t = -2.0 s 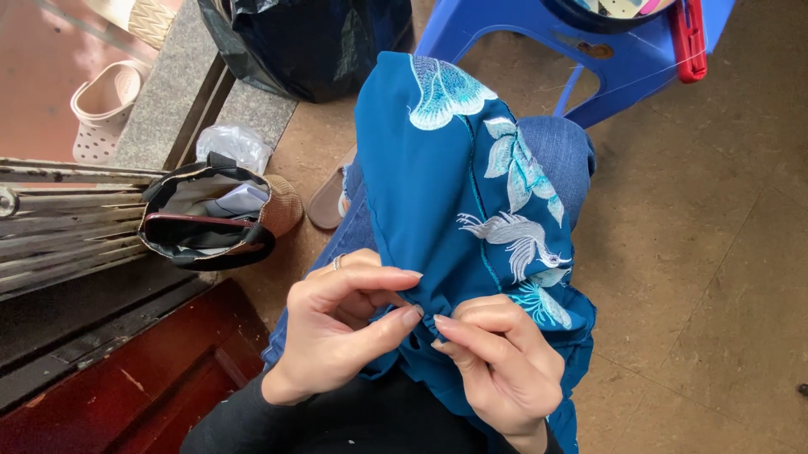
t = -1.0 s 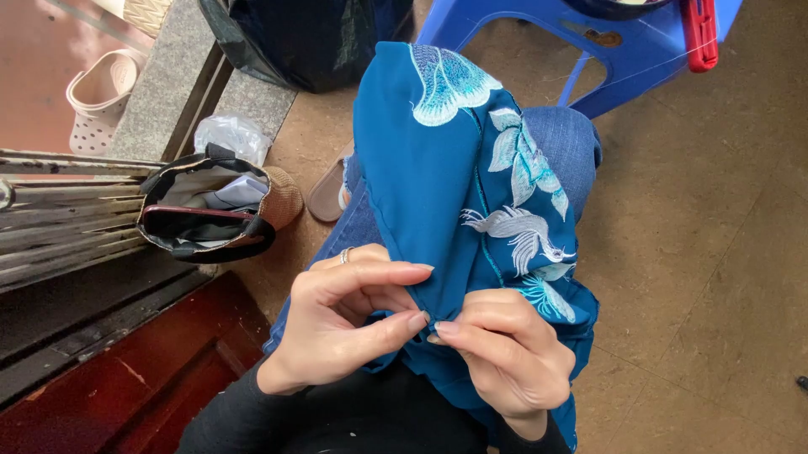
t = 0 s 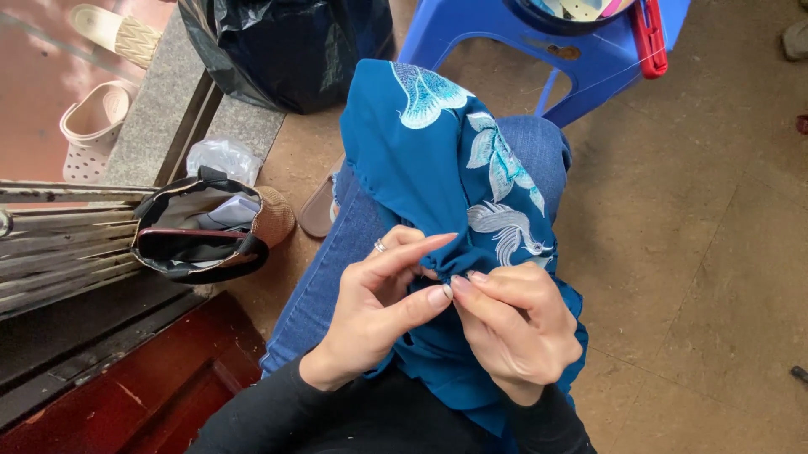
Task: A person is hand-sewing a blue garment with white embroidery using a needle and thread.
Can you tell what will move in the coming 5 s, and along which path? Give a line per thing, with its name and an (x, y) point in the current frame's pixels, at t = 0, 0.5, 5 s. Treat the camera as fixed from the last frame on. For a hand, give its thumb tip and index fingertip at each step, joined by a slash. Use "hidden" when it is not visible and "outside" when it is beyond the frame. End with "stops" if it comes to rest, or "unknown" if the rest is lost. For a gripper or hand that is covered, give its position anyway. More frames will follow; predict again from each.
blue embroidered garment: (452, 230) (451, 227) (549, 137)
left hand: (448, 295)/(451, 240) (432, 270)/(446, 241) outside
right hand: (452, 281)/(458, 284) (450, 287)/(436, 284) unknown

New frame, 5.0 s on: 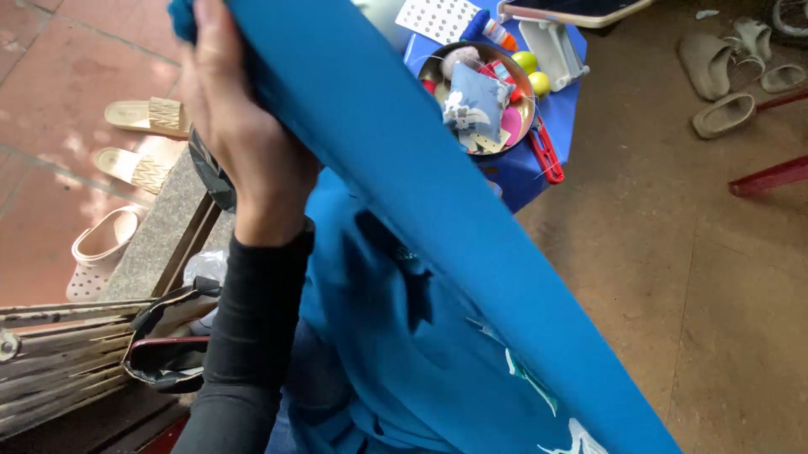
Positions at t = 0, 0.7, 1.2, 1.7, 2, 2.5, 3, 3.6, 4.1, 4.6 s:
blue embroidered garment: (436, 252) (346, 377) (413, 334) (429, 341) (433, 344) (422, 338) (420, 336) stops
sewing needle with thread: hidden hidden hidden hidden outside (449, 435) (444, 437) (441, 435) (440, 439) (441, 432)
left hand: (215, 22)/outside (281, 252)/(298, 228) (255, 155)/(265, 169) (440, 394)/(455, 365) (436, 413)/(432, 364) (436, 434)/(440, 403) (435, 434)/(437, 404) (435, 436)/(438, 407) (435, 440)/(436, 406) (432, 434)/(426, 385)

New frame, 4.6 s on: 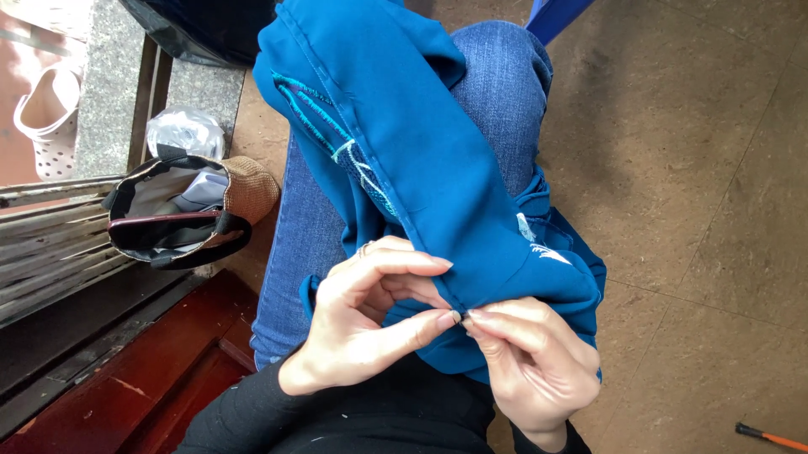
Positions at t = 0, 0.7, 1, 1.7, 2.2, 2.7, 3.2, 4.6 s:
blue embroidered garment: (423, 195) (421, 189) (419, 190) (417, 188) (416, 186) (414, 186) stops
sewing needle with thread: (461, 317) (440, 304) (441, 309) (441, 316) (422, 290) (426, 302) (428, 309) (407, 289)
left hand: (449, 322)/(440, 264) (435, 309)/(435, 266) (435, 315)/(436, 271) (438, 318)/(436, 262) (423, 299)/(421, 261) (425, 309)/(423, 258) (426, 309)/(425, 254) (411, 298)/(407, 254)
right hand: (470, 317)/(477, 316) (469, 327)/(461, 312) (461, 329)/(459, 317) (454, 322)/(460, 320) (455, 318)/(456, 307) (452, 319)/(449, 311) (449, 315)/(448, 313) (435, 311)/(433, 305)

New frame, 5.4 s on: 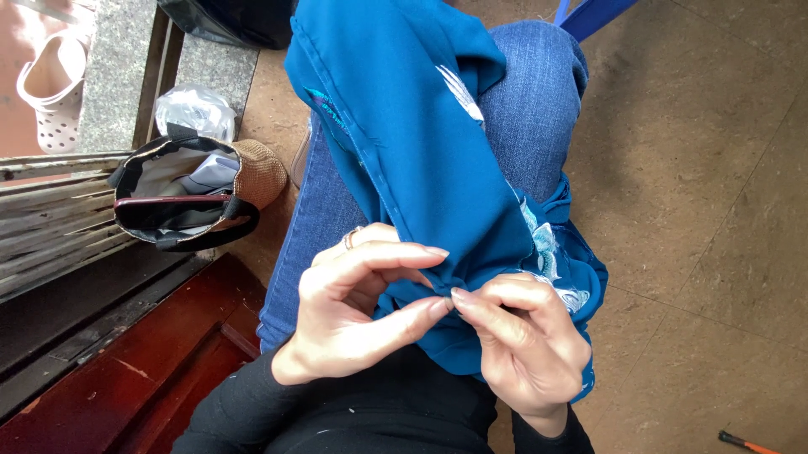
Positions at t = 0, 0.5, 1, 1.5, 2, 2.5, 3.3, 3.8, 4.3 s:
blue embroidered garment: (439, 189) (436, 189) (430, 191) (429, 191) (430, 193) (437, 200) (461, 219) (461, 224) (477, 239)
sewing needle with thread: (444, 293) (425, 284) (426, 293) (429, 297) hidden hidden hidden hidden hidden
left hand: (442, 306)/(433, 254) (431, 294)/(424, 253) (430, 299)/(430, 248) (429, 304)/(427, 251) (441, 270)/(447, 224) (463, 283)/(474, 223) (411, 212)/(389, 266) (404, 218)/(383, 263) (371, 206)/(358, 236)
right hand: (465, 302)/(461, 295) (458, 309)/(458, 297) (459, 313)/(455, 305) (458, 310)/(455, 308) (456, 273)/(475, 277) (537, 221)/(542, 241) unknown

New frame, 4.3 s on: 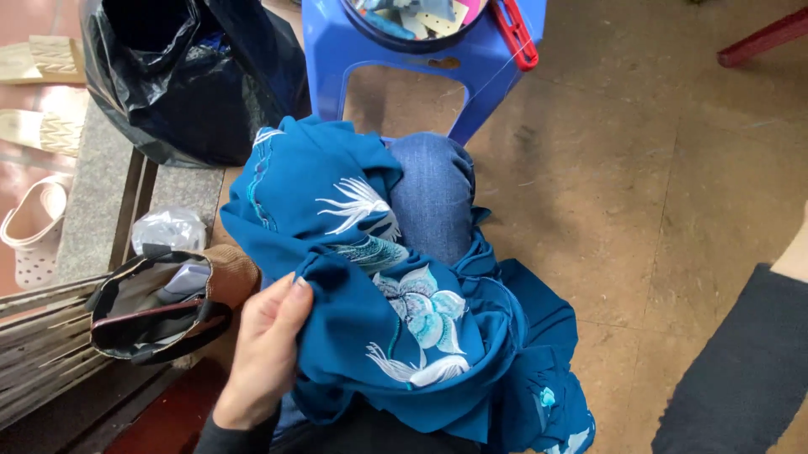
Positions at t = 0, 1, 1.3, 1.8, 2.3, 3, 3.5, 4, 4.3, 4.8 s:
blue embroidered garment: (404, 296) (384, 248) (405, 275) (403, 263) (396, 263) (396, 257) stops
sewing needle with thread: hidden hidden (585, 391) (521, 373) (444, 352) (439, 345) (433, 351) (430, 355) (431, 352) (407, 329)
left hand: (311, 285)/(305, 311) (110, 50)/(132, 13) (215, 158)/(205, 135) (428, 315)/(440, 290) (423, 340)/(425, 309) (427, 344)/(430, 312) (425, 349)/(428, 312) (424, 354)/(426, 312) (424, 355)/(418, 306) (413, 336)/(409, 307)

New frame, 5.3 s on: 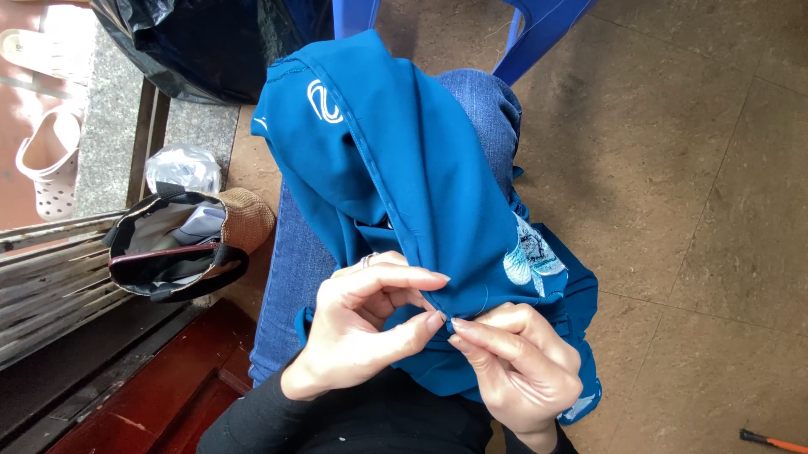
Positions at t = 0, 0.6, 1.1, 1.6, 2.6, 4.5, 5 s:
blue embroidered garment: (423, 214) (420, 213) (418, 213) (419, 214) (415, 213) (411, 244) (415, 245)
sewing needle with thread: (437, 311) (440, 321) (448, 322) (422, 298) (429, 318) hidden hidden
left hand: (441, 320)/(444, 279) (440, 326)/(438, 276) (440, 326)/(431, 271) (429, 303)/(421, 275) (429, 324)/(426, 279) (383, 302)/(390, 322) (367, 284)/(391, 304)
right hand: (455, 333)/(461, 323) (444, 333)/(457, 327) (452, 328)/(460, 324) (449, 330)/(452, 319) (434, 334)/(448, 328) unknown

